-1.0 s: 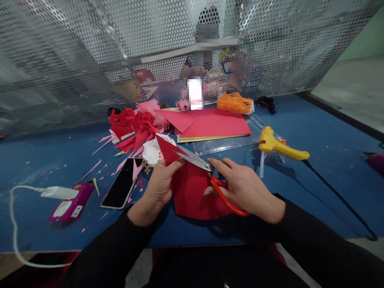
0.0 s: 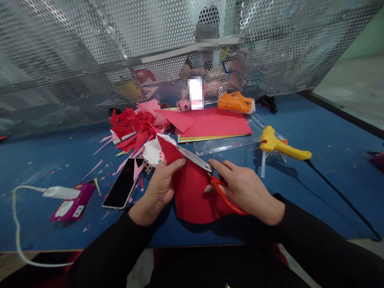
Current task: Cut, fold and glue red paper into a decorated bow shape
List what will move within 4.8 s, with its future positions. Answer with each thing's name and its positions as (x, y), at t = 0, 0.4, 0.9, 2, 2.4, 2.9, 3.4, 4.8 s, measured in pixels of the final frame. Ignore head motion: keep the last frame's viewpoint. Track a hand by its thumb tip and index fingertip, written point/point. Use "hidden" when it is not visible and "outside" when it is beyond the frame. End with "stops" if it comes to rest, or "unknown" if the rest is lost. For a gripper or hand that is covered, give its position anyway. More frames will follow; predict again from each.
red paper triangle: (194, 191) (194, 189) (189, 185) (191, 190) (191, 190) (191, 190) (191, 191) (193, 195)
left hand: (189, 159)/(187, 151) (185, 155)/(184, 151) (175, 147)/(170, 148) (182, 153)/(177, 153) (181, 153)/(176, 153) (180, 152)/(175, 154) (183, 154)/(178, 154) (185, 155)/(180, 154)
right hand: (209, 179)/(208, 163) (207, 180)/(209, 163) (209, 180)/(210, 163) (206, 181)/(209, 166) (207, 181)/(209, 166) (205, 184)/(209, 167) (205, 183)/(210, 167) (202, 185)/(209, 169)

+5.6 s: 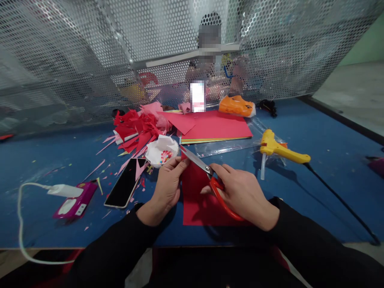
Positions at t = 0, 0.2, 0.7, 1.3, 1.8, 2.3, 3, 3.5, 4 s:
red paper triangle: (197, 199) (197, 200) (198, 201) (199, 199) (193, 192) (207, 170) (199, 161) (188, 155) (206, 210)
scissors with red and yellow handles: (210, 173) (210, 173) (212, 172) (219, 151) (215, 146) stops
left hand: (193, 159)/(189, 159) (193, 158)/(190, 159) (192, 159)/(189, 161) (185, 156)/(182, 157) (178, 151)/(176, 154) (194, 168)/(187, 170) (189, 174)/(193, 175) (187, 172)/(184, 165) (188, 205)/(200, 198)
right hand: (204, 182)/(209, 170) (203, 183)/(210, 171) (207, 179)/(212, 173) (218, 159)/(220, 152) (213, 151)/(212, 151) (213, 166)/(212, 165) (213, 185)/(199, 173) (216, 177)/(212, 166) (219, 200)/(209, 202)

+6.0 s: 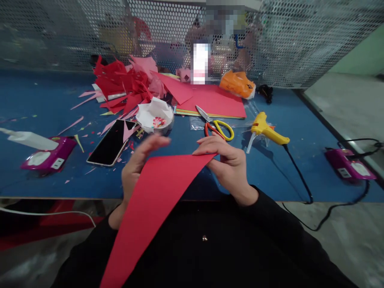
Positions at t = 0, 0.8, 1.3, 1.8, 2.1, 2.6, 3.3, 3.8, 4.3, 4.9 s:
red paper triangle: (159, 190) (190, 178) (192, 160) (188, 161) stops
left hand: (160, 163)/(170, 151) (165, 187)/(173, 180) (158, 175)/(160, 178) (160, 179)/(155, 182) (159, 180)/(155, 184) (160, 177)/(157, 183) (159, 175)/(156, 186) (159, 177)/(156, 186) (160, 178)/(169, 168) (160, 184)/(177, 173)
right hand: (201, 154)/(195, 156) (206, 180)/(193, 179) (200, 162)/(203, 171) (199, 166)/(203, 173) (200, 166)/(205, 172) (199, 165)/(205, 171) (198, 164)/(205, 167) (198, 164)/(205, 167) stops

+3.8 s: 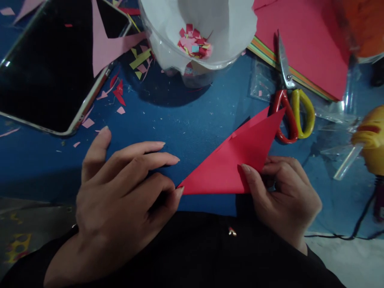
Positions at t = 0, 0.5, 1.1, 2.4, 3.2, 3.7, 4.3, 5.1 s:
red paper triangle: (233, 164) (233, 165) (229, 162) (242, 152) (255, 163) (249, 156) (247, 158) (234, 172)
left hand: (177, 179)/(169, 196) (179, 182)/(201, 169) (172, 185)/(207, 174) (225, 176)/(238, 163) (234, 185)/(240, 161) (231, 183)/(239, 161) (243, 227)/(243, 180) (182, 225)/(180, 182)
right hand: (243, 165)/(257, 177) (243, 163)/(256, 176) (242, 161)/(252, 171) (241, 156)/(245, 162) (261, 210)/(261, 182) (235, 211)/(239, 178) (232, 213)/(235, 180) (241, 194)/(233, 175)

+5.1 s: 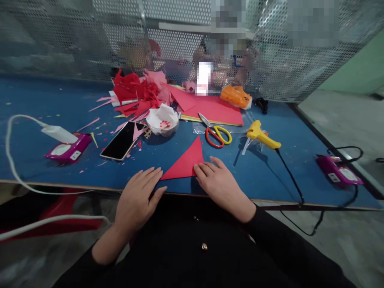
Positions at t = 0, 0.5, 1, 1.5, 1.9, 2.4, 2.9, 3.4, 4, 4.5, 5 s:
red paper triangle: (188, 162) (189, 146) (205, 169) (202, 165) (208, 151) (218, 143) (211, 142) (199, 141) (194, 152) (196, 153) (199, 159)
right hand: (198, 175)/(194, 168) (211, 160)/(199, 151) (202, 146)/(200, 142) (205, 143)/(205, 148) (216, 140)/(218, 145) (227, 136)/(227, 141) (239, 128)/(222, 143) (206, 151)/(204, 144) (214, 174)/(214, 146) (206, 165)/(194, 155) (209, 173)/(197, 167)

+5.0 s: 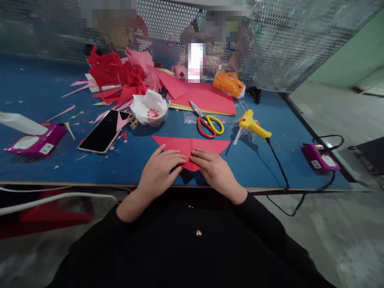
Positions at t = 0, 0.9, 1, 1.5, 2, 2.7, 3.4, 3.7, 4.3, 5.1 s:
red paper triangle: (190, 151) (192, 150) (192, 151) (191, 150) (191, 151) (193, 149) (192, 148) (191, 151) (187, 149) (185, 133)
left hand: (182, 166)/(188, 163) (182, 161)/(180, 163) (181, 160)/(179, 163) (180, 156)/(176, 160) (179, 156)/(176, 161) (185, 163)/(195, 158) (189, 174)/(198, 161) (179, 177)/(191, 162) (138, 133)/(145, 130) (194, 128)/(190, 128)
right hand: (200, 164)/(187, 159) (201, 156)/(204, 160) (201, 156)/(204, 159) (200, 155)/(206, 159) (200, 157)/(208, 160) (201, 156)/(207, 160) (196, 176)/(193, 156) (202, 183)/(204, 160) (202, 161)/(198, 159) (208, 136)/(195, 129)

